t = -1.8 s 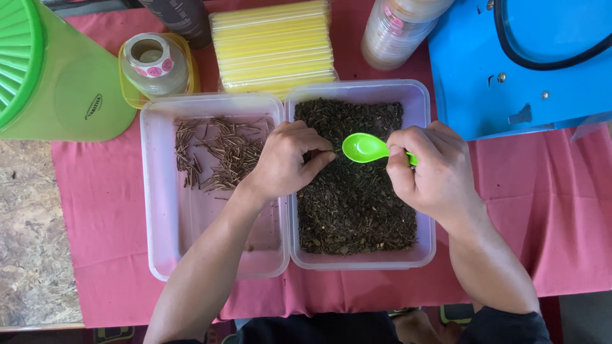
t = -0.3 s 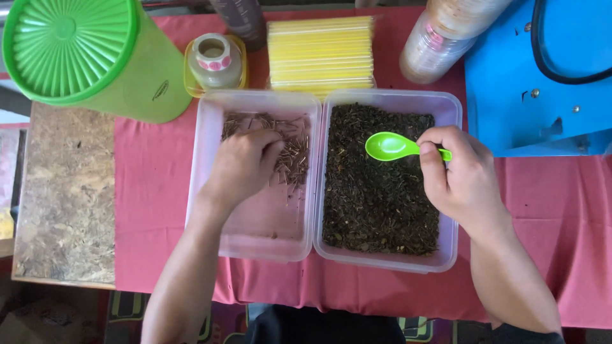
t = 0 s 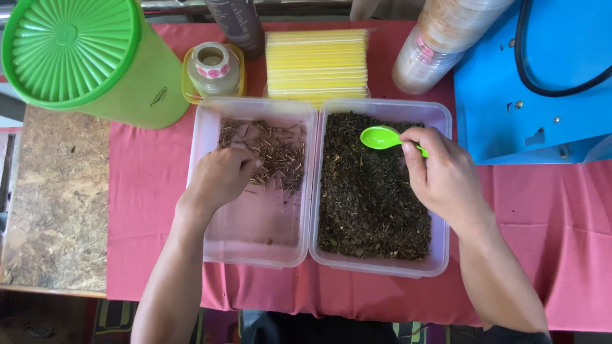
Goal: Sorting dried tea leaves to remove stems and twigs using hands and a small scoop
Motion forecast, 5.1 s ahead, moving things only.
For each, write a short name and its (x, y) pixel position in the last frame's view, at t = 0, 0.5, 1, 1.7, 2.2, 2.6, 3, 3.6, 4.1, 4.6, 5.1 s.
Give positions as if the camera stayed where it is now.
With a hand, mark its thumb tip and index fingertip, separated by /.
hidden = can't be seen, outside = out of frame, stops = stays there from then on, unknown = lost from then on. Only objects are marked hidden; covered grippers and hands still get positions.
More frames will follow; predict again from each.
small green plastic scoop: (384, 138) (370, 119) (364, 127) (366, 133) (377, 125) (391, 130) (396, 131) (386, 140) (388, 147) (394, 148) (373, 160)
left hand: (258, 163)/(249, 173) (340, 152)/(337, 150) (337, 146)/(338, 145) (352, 147)/(342, 143) (343, 138)/(343, 140) (340, 139)/(346, 139) (338, 141)/(342, 146) (319, 143)/(318, 146) (265, 156)/(269, 150) (341, 161)/(341, 160) (336, 147)/(339, 149)
right hand: (407, 142)/(405, 138) (385, 141)/(379, 127) (387, 140)/(376, 131) (409, 134)/(394, 129) (410, 143)/(397, 134) (416, 141)/(406, 135) (424, 141)/(413, 135) (413, 142)/(402, 142) (413, 146)/(406, 148) (410, 145)/(411, 148) (387, 160)/(392, 167)

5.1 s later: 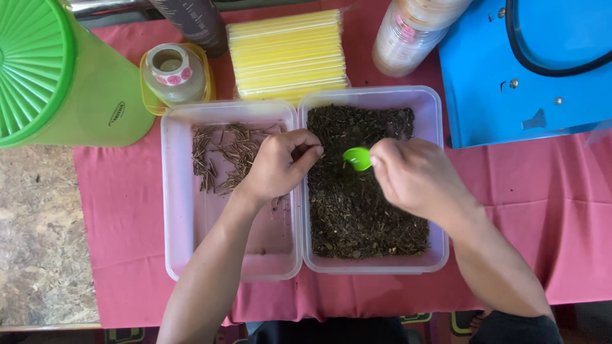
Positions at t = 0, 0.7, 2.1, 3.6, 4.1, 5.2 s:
left hand: (319, 148)/(323, 149) (318, 142)/(323, 146) (319, 144)/(321, 147) (318, 168)/(323, 167) (330, 153)/(337, 149) (321, 150)/(331, 140)
right hand: (374, 158)/(380, 164) (377, 172)/(374, 174) (387, 160)/(386, 170) (380, 155)/(386, 160) (377, 161)/(373, 162) (366, 166)/(363, 164)

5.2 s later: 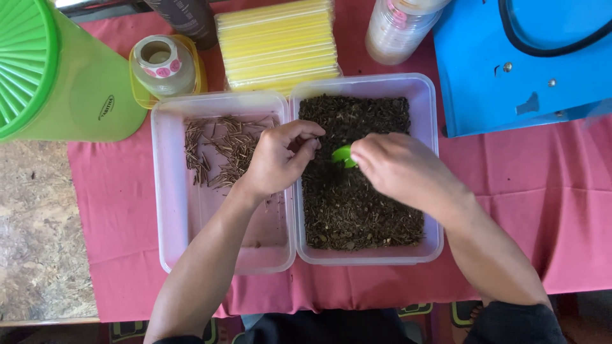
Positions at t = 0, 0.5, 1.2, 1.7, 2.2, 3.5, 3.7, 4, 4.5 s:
small green plastic scoop: (345, 156) (336, 165) (338, 170) (358, 187) (355, 224) (344, 176) (357, 161) (378, 155) (372, 157)
left hand: (312, 140)/(323, 131) (312, 138)/(320, 129) (317, 160)/(329, 154) (314, 153)/(325, 146) (312, 152)/(325, 146) (312, 146)/(325, 140) (310, 145)/(322, 139) (313, 143)/(323, 139) (342, 186)/(353, 185)
right hand: (358, 156)/(356, 155) (347, 169)/(338, 161) (351, 178)/(342, 173) (375, 178)/(374, 186) (351, 210)/(360, 219) (350, 159)/(352, 171) (368, 142)/(368, 155) (394, 136)/(389, 144) (393, 149)/(382, 151)

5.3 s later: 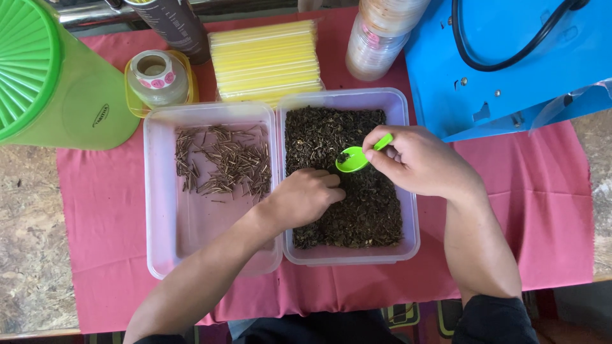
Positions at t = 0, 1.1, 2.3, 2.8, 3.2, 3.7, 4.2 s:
small green plastic scoop: (355, 159) (360, 147) (367, 159) (350, 161) (358, 155) (356, 155) (343, 157)
left hand: (335, 191)/(331, 201) (304, 157)/(311, 155) (302, 166)/(307, 162) (324, 173)/(325, 157) stops
right hand: (374, 153)/(366, 156) (380, 148)/(374, 151) (376, 143)/(389, 155) (355, 145)/(368, 155) (370, 144)/(384, 154) (373, 148)/(381, 159) (357, 146)/(362, 154)

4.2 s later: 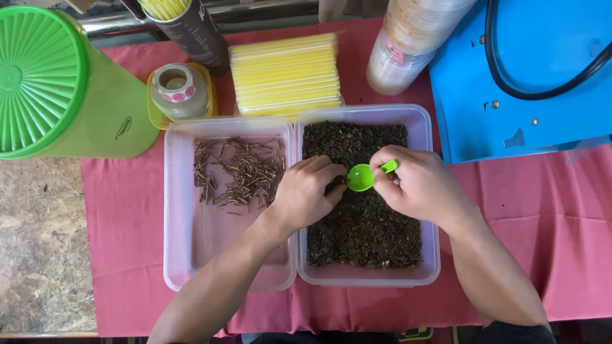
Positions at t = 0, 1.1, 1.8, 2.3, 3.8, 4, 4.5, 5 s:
small green plastic scoop: (362, 177) (362, 179) (370, 171) (372, 172) (378, 174) (372, 176) (368, 171) (380, 177)
left hand: (342, 186)/(343, 172) (345, 173)/(343, 171) (341, 168)/(341, 167) (346, 173)/(342, 178) (338, 172)/(342, 169) (340, 174)/(342, 172) (339, 170)/(343, 167) (339, 168)/(343, 166)
right hand: (378, 167)/(383, 174) (377, 171)/(381, 180) (396, 170)/(385, 174) (397, 168)/(387, 173) (395, 168)/(401, 184) (389, 170)/(395, 186) (391, 162)/(383, 168) (403, 169)/(398, 175)

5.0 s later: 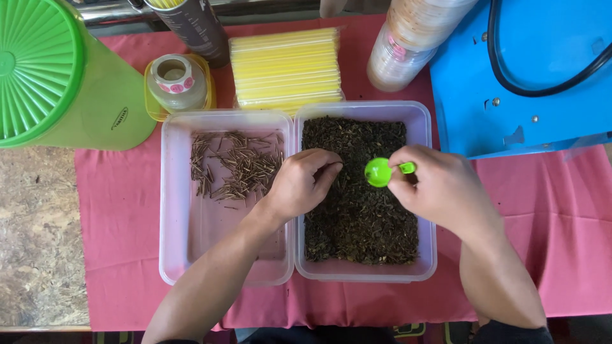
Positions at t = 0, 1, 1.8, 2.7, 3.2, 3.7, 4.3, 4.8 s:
small green plastic scoop: (380, 172) (367, 169) (361, 161) (360, 165) (375, 156) (369, 160) (370, 170) (366, 192)
left hand: (338, 163)/(342, 161) (339, 162)/(340, 162) (345, 168)/(330, 176) (341, 165)/(334, 172) (339, 167)/(336, 170) (333, 169)/(331, 176) (259, 173)/(252, 178) (322, 184)/(323, 185)
right hand: (402, 164)/(397, 171) (391, 155)/(380, 157) (384, 154)/(375, 164) (382, 163)/(374, 169) (396, 158)/(388, 166) (392, 159)/(383, 165) (388, 163)/(384, 170) (378, 175)/(387, 192)

